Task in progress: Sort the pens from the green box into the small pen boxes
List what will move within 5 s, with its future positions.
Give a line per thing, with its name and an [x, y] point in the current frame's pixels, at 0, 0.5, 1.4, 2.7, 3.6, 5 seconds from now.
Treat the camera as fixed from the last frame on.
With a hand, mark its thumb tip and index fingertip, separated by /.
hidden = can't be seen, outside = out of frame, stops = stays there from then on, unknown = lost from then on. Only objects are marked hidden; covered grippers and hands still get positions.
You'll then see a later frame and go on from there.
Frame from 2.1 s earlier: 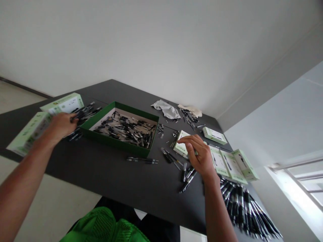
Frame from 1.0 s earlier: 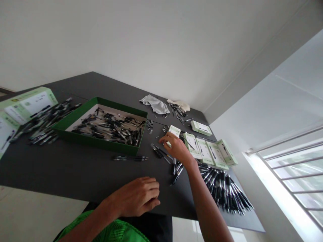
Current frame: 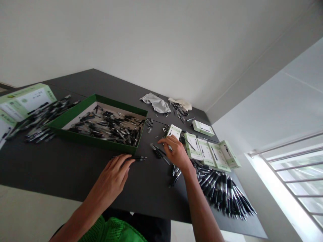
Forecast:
pair of black pens: [132, 158] [132, 164] [132, 168] [136, 156] [141, 160] [142, 169]
left hand: [127, 168]/[136, 161] [127, 167]/[134, 161] [131, 167]/[137, 167] [134, 154]/[138, 163] [143, 160]/[142, 171] [145, 169]/[142, 180]
right hand: [164, 143]/[157, 145] [164, 144]/[158, 145] [167, 143]/[159, 145] [179, 137]/[171, 145] [163, 146]/[160, 156] [167, 142]/[163, 152]

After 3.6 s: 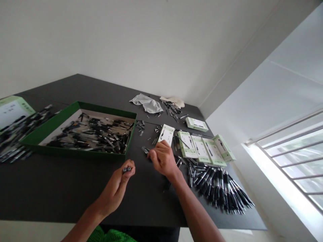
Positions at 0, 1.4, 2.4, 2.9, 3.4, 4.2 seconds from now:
pair of black pens: [127, 169] [128, 179] [129, 184] [129, 184] [125, 185] [120, 179]
left hand: [131, 168]/[131, 179] [132, 178]/[131, 190] [134, 183]/[134, 193] [134, 183]/[133, 193] [132, 185]/[129, 197] [130, 178]/[131, 186]
right hand: [152, 150]/[151, 160] [157, 145]/[154, 155] [161, 140]/[156, 142] [154, 137]/[152, 136] [151, 130]/[148, 131] [142, 126]/[140, 125]

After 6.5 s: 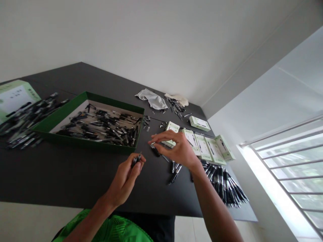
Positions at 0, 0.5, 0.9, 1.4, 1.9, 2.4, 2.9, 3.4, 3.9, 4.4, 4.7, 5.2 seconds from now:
pair of black pens: [136, 161] [137, 165] [137, 165] [140, 168] [142, 170] [141, 174] [141, 175] [141, 174] [139, 168] [138, 165] [140, 166] [138, 168]
silver pen tip: [152, 144] [146, 155] [145, 159] [149, 162] [151, 164] [150, 169] [151, 170] [151, 168] [149, 161] [148, 157] hidden hidden
silver pen tip: hidden hidden hidden hidden hidden hidden hidden hidden [161, 125] [158, 126] [148, 158] [147, 160]
left hand: [140, 163]/[143, 164] [144, 165]/[147, 163] [144, 166]/[146, 168] [147, 169]/[149, 174] [148, 172]/[148, 183] [150, 175]/[149, 184] [150, 176]/[151, 183] [148, 174]/[154, 173] [145, 168]/[151, 167] [144, 165]/[150, 163] [145, 166]/[149, 169] [145, 166]/[143, 178]
right hand: [155, 143]/[151, 142] [148, 155]/[145, 152] [146, 160]/[143, 157] [144, 166]/[153, 165] [153, 168]/[155, 171] [148, 170]/[157, 172] [147, 172]/[160, 174] [158, 145]/[159, 147] [162, 127]/[159, 127] [158, 127]/[156, 127] [148, 159]/[147, 154] [142, 167]/[144, 163]

